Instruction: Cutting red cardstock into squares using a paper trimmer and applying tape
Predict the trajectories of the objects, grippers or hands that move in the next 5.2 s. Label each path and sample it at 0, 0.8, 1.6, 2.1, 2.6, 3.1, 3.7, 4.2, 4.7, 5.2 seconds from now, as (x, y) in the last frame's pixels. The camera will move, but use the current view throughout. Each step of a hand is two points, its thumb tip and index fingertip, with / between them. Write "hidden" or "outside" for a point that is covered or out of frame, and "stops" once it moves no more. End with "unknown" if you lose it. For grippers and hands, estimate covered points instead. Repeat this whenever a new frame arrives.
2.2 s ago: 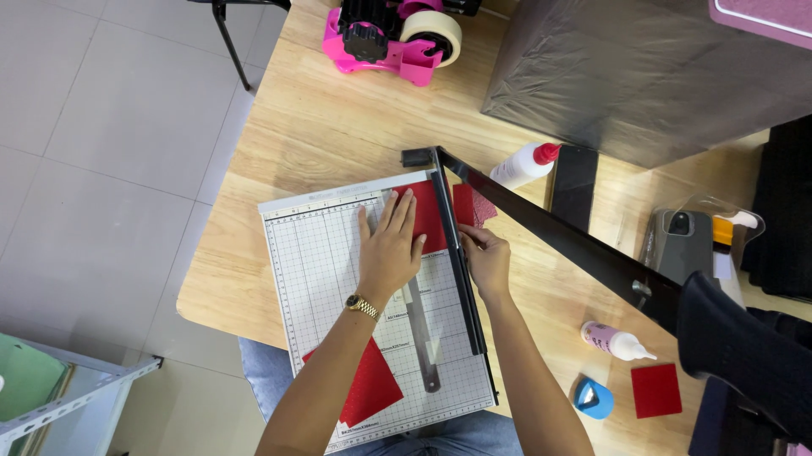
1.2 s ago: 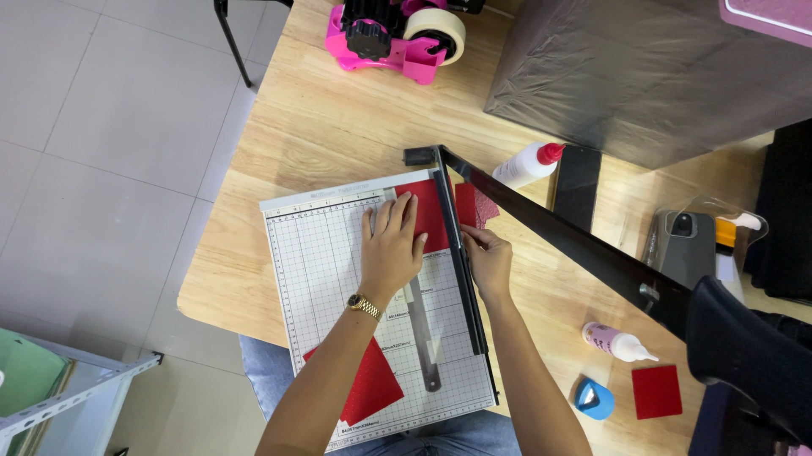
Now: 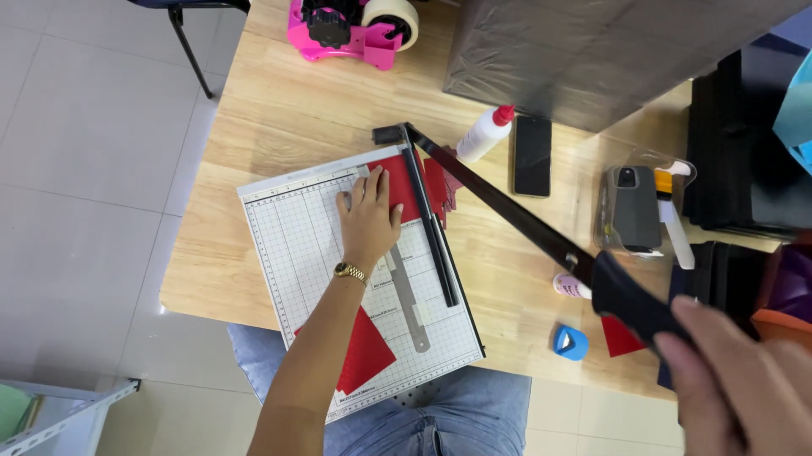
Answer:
black paper trimmer blade arm: (552, 244) (486, 294) (472, 283) (557, 250) (569, 172) (576, 211) stops
red cardstock piece: (405, 187) (408, 189) (402, 189) (401, 184) (425, 201) (437, 217) (417, 189) (406, 187) stops
left hand: (401, 205)/(385, 173) (402, 206)/(389, 175) (400, 206)/(388, 174) (402, 203)/(388, 171) (416, 231)/(414, 202) (436, 297)/(435, 251) (388, 210)/(380, 183) (388, 206)/(385, 179) (394, 208)/(385, 172) (394, 205)/(383, 170)
right hand: (666, 338)/(677, 295) (532, 437)/(544, 398) (513, 427)/(520, 406) (769, 346)/(746, 371) (737, 266)/(732, 254) (457, 217)/(457, 224) (431, 175)/(433, 174) (425, 170)/(427, 168) (423, 177)/(424, 168) (423, 177)/(423, 164)

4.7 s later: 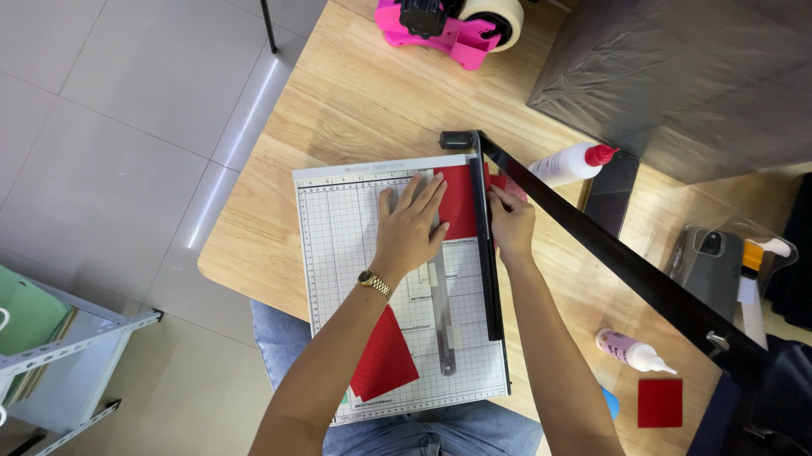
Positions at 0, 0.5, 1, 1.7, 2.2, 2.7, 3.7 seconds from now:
black paper trimmer blade arm: (679, 308) (679, 308) (679, 308) (640, 354) (535, 330) (501, 319) (653, 333)
red cardstock piece: (461, 201) (460, 200) (461, 204) (462, 207) (459, 208) (455, 209) (476, 222)
left hand: (447, 223)/(446, 184) (448, 221)/(444, 182) (446, 223)/(447, 185) (449, 224)/(446, 187) (448, 225)/(446, 189) (446, 226)/(444, 189) (455, 254)/(460, 219)
right hand: (482, 194)/(486, 185) (482, 194)/(486, 181) (580, 217)/(590, 197) outside outside outside/(524, 452) outside

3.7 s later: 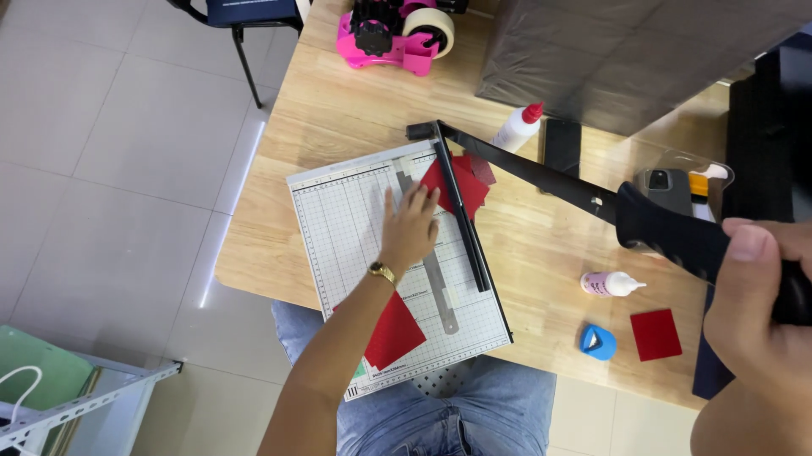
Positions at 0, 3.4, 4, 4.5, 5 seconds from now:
black paper trimmer blade arm: (580, 194) (595, 145) stops
red cardstock piece: (453, 189) (442, 164) (463, 173) (503, 217) (509, 263)
left hand: (441, 220)/(439, 190) (435, 190)/(407, 149) (435, 186)/(406, 142) (480, 225)/(480, 215) (455, 257)/(460, 246)
right hand: (758, 228)/(735, 230) (598, 186)/(580, 185) (484, 175)/(489, 171) (510, 258)/(516, 238) (554, 289)/(554, 278)

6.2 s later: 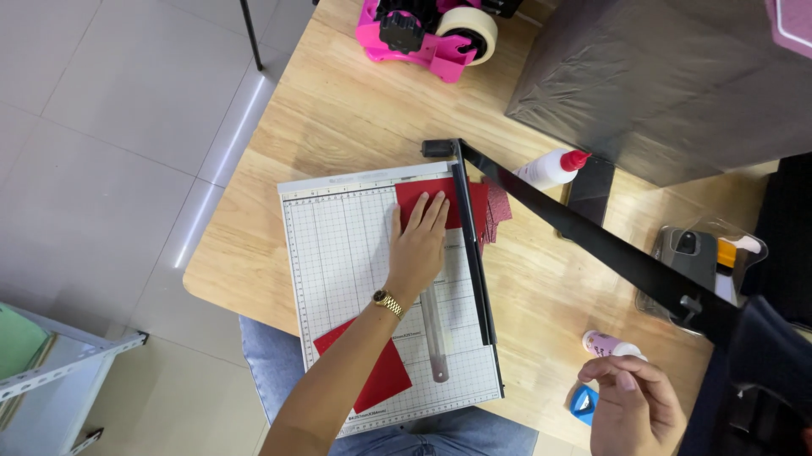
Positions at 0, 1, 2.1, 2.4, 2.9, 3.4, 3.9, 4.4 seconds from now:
red cardstock piece: (439, 204) (439, 198) (433, 219) (435, 222) (435, 201) (431, 195) stops
left hand: (442, 233)/(448, 202) (440, 222)/(430, 186) (439, 249)/(433, 231) (442, 250)/(438, 234) (438, 226)/(437, 207) (425, 218)/(431, 197) (424, 223)/(436, 201) (428, 217)/(438, 195)
right hand: (621, 376)/(610, 364) (568, 330)/(556, 326) (477, 243)/(474, 234) (474, 234)/(466, 240) (468, 217)/(466, 214) (461, 210)/(463, 206) stops

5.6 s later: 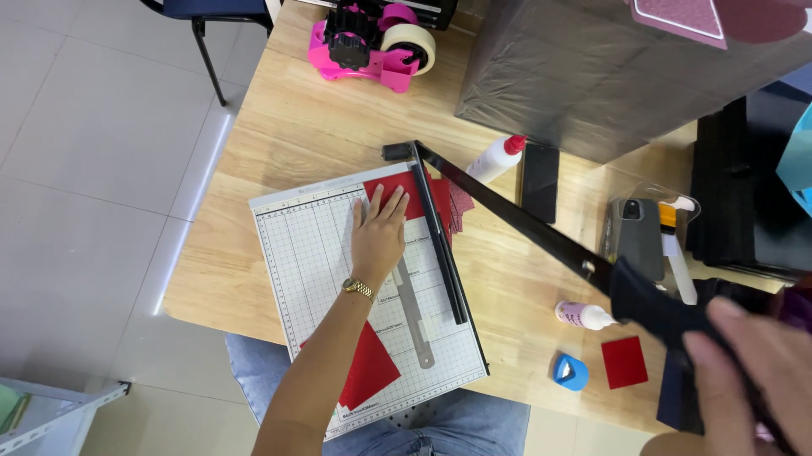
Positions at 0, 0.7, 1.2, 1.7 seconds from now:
black paper trimmer blade arm: (568, 252) (496, 305) (470, 298) (557, 294)
right hand: (700, 352)/(714, 301) (558, 450)/(562, 409) (510, 432)/(521, 419) (639, 386)/(623, 378)

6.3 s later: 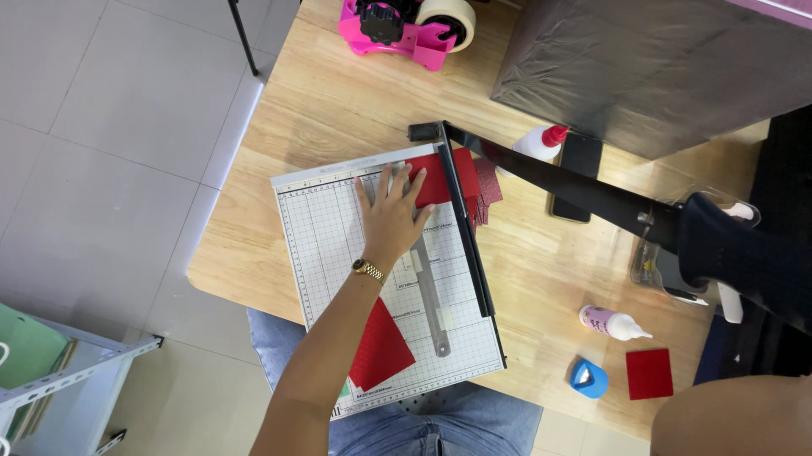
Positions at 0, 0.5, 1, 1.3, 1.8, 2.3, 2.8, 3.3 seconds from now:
black paper trimmer blade arm: hidden (612, 241) (544, 301) (517, 295) (534, 298) (655, 371) (585, 424) (585, 424)
red cardstock piece: (439, 177) (438, 174) (438, 177) (435, 176) (438, 177) (460, 262) (480, 315) (492, 383)
left hand: (430, 205)/(422, 174) (422, 193)/(408, 165) (423, 193)/(408, 166) (421, 193)/(408, 165) (425, 193)/(413, 164) (444, 273)/(451, 245) (454, 333)/(478, 309) (486, 398)/(481, 378)

